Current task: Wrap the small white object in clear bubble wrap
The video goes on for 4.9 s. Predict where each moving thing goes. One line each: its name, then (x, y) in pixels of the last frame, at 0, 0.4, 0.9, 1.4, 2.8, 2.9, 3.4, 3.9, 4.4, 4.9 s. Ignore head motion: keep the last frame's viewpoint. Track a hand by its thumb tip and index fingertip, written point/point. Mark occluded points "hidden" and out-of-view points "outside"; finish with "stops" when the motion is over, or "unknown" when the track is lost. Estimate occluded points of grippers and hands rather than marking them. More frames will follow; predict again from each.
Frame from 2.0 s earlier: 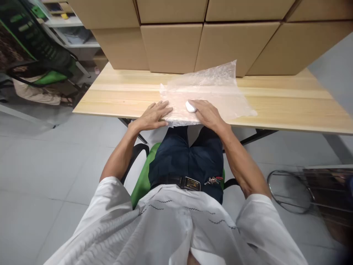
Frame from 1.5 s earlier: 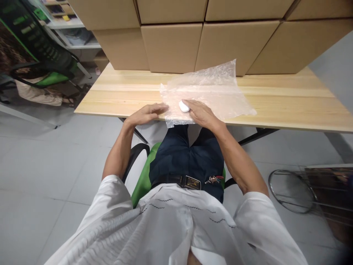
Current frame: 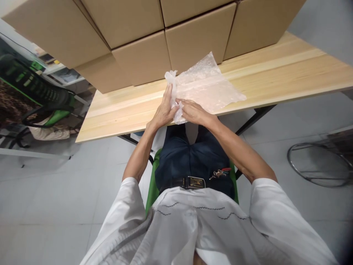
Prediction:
small white oval object: (177, 106) (178, 104) (177, 108) (178, 107) (181, 111) (183, 111) (195, 110) (190, 109) stops
clear bubble wrap sheet: (202, 90) (202, 91) (202, 90) (202, 90) (201, 87) (198, 85) (182, 87) (182, 90) (177, 93) (175, 94)
left hand: (178, 105)/(171, 85) (184, 109)/(174, 83) (183, 114)/(180, 91) (169, 112)/(179, 102) (176, 112)/(183, 105) (178, 113)/(185, 106) (192, 114)/(195, 107) (160, 96)/(154, 91) (150, 113)/(155, 107) (148, 114)/(151, 111)
right hand: (180, 111)/(173, 103) (182, 101)/(175, 96) (183, 109)/(175, 105) (185, 110)/(175, 107) (186, 109)/(180, 111) (187, 109)/(180, 110) (192, 114)/(184, 101) (191, 115)/(184, 105) (192, 115)/(183, 108) (193, 114)/(183, 108)

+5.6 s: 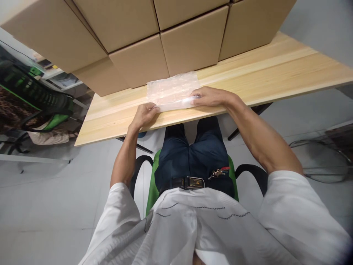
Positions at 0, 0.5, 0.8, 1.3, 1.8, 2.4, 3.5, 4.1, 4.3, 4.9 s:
left hand: (158, 109)/(154, 114) (151, 109)/(152, 105) (157, 106)/(156, 98) (187, 109)/(190, 100) (186, 109)/(190, 100) (183, 107)/(181, 109) (159, 103)/(158, 105) (187, 108)/(190, 102) (185, 105)/(190, 102) (185, 105)/(187, 100)
right hand: (189, 106)/(189, 105) (188, 98)/(189, 99) (189, 99)/(190, 100) (192, 97)/(188, 95) (198, 92)/(196, 85) (191, 107)/(186, 105) (191, 95)/(190, 100) (189, 93)/(189, 98) (192, 93)/(190, 96) (193, 104)/(188, 102)

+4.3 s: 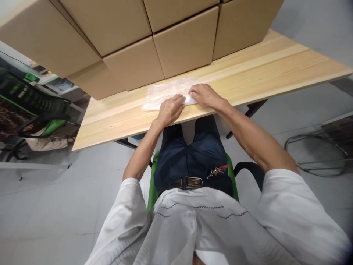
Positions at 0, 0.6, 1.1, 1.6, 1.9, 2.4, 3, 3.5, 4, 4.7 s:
small white oval object: (188, 99) (185, 101) (182, 98) (182, 96) (183, 95) (181, 96) hidden hidden hidden hidden
clear bubble wrap sheet: (170, 94) (172, 93) (173, 95) (178, 93) (178, 93) (177, 92) (177, 94) (181, 94) (180, 94) (176, 93)
left hand: (181, 106)/(185, 102) (181, 106)/(182, 101) (173, 103)/(175, 99) (171, 94)/(172, 98) (172, 96)/(174, 96) (173, 100)/(171, 92) (174, 97)/(173, 101) (171, 91)/(169, 95) (168, 91)/(164, 92) (169, 100)/(172, 93)
right hand: (187, 94)/(185, 97) (189, 105)/(183, 102) (187, 97)/(185, 98) (186, 90)/(187, 95) (187, 90)/(185, 90) (187, 100)/(183, 97) (188, 95)/(187, 96) (184, 84)/(188, 90) (185, 88)/(188, 89) (188, 98)/(185, 93)

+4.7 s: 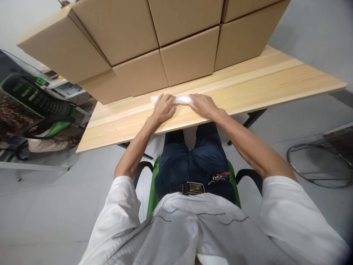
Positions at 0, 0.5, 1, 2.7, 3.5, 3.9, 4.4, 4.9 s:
clear bubble wrap sheet: (180, 100) (182, 102) (181, 97) (183, 108) stops
left hand: (173, 106)/(176, 99) (170, 100)/(174, 101) (174, 81)/(175, 86) (187, 109)/(184, 102) (185, 116)/(182, 105) (182, 115)/(182, 105) stops
right hand: (191, 104)/(188, 100) (190, 105)/(187, 104) (183, 102)/(183, 97) (182, 99)/(178, 104) (183, 103)/(183, 107) (181, 105)/(183, 107) (183, 101)/(182, 105) (186, 99)/(184, 102)

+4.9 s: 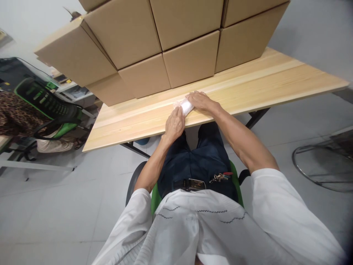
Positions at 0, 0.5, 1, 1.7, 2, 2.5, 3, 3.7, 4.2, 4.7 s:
clear bubble wrap sheet: (186, 107) (181, 107) (183, 106) (184, 105) (182, 104) (184, 107) (184, 102) (176, 101) (173, 100) (173, 100)
left hand: (183, 114)/(182, 107) (184, 113)/(184, 111) (183, 116)/(182, 107) (186, 118)/(182, 107) (170, 104)/(163, 92) (189, 89)/(189, 80) (189, 101)/(189, 93) (176, 101)/(178, 93) (175, 100)/(175, 91) (174, 98)/(173, 90)
right hand: (188, 100)/(186, 103) (180, 108)/(176, 104) unknown

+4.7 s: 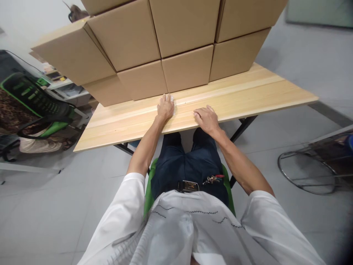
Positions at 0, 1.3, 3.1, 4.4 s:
left hand: (171, 103)/(170, 95) (169, 114)/(164, 107) (165, 115)/(157, 105) (167, 117)/(164, 111)
right hand: (195, 114)/(191, 115) (221, 84)/(228, 79) unknown

